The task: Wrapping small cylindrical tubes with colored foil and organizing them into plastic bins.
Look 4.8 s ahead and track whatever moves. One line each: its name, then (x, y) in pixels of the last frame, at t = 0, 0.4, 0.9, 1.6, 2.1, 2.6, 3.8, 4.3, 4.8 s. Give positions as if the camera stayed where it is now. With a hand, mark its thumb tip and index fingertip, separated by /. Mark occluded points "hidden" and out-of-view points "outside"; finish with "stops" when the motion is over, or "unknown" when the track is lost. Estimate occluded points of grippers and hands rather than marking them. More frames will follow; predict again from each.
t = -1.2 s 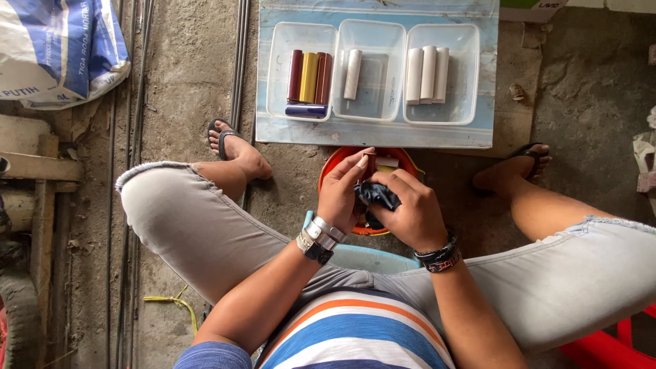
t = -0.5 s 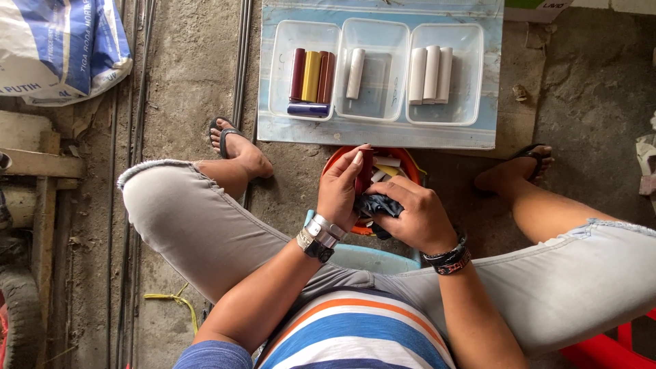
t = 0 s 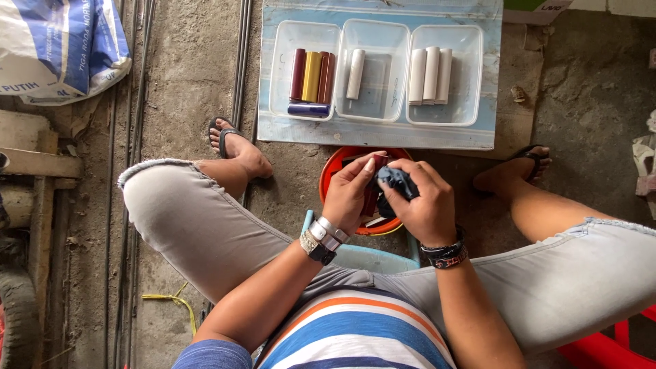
dark blue-grey cloth: (396, 184) (410, 175) (403, 178) (383, 185) (378, 199) (377, 203) (399, 177) (382, 188) (380, 207)
dark red tube: (373, 179) (379, 193) (383, 184) (369, 178) (359, 170) (356, 172) (381, 187) (365, 174) (360, 170)
left hand: (374, 160)/(381, 149) (385, 171)/(393, 160) (386, 173)/(392, 160) (365, 160)/(379, 152) (352, 151)/(366, 143) (347, 150)/(357, 140) (390, 170)/(386, 154) (367, 156)/(367, 150) (353, 152)/(358, 144)
right hand: (384, 182)/(390, 166) (399, 166)/(412, 155) (400, 165)/(409, 152) (373, 177)/(377, 162) (366, 198)/(368, 182) (367, 199)/(365, 183) (408, 163)/(412, 153) (380, 176)/(387, 163) (369, 211)/(367, 192)

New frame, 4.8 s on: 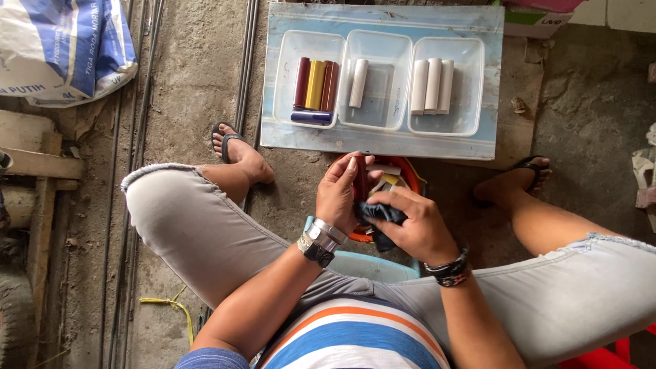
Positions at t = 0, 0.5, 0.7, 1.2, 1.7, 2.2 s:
dark blue-grey cloth: (380, 215) (381, 200) (386, 189) (389, 180) (377, 197) (377, 214)
dark red tube: (361, 178) (372, 178) (373, 201) (376, 204) (366, 180) (359, 175)
left hand: (354, 161)/(359, 153) (367, 170)/(374, 159) (368, 176)/(375, 167) (372, 176)/(380, 166) (366, 165)/(370, 151) (362, 161)/(361, 144)
right hand: (369, 219)/(367, 200) (370, 204)/(370, 184) (375, 190)/(381, 176) (380, 176)/(390, 163) (364, 197)/(369, 181) (369, 217)/(362, 198)

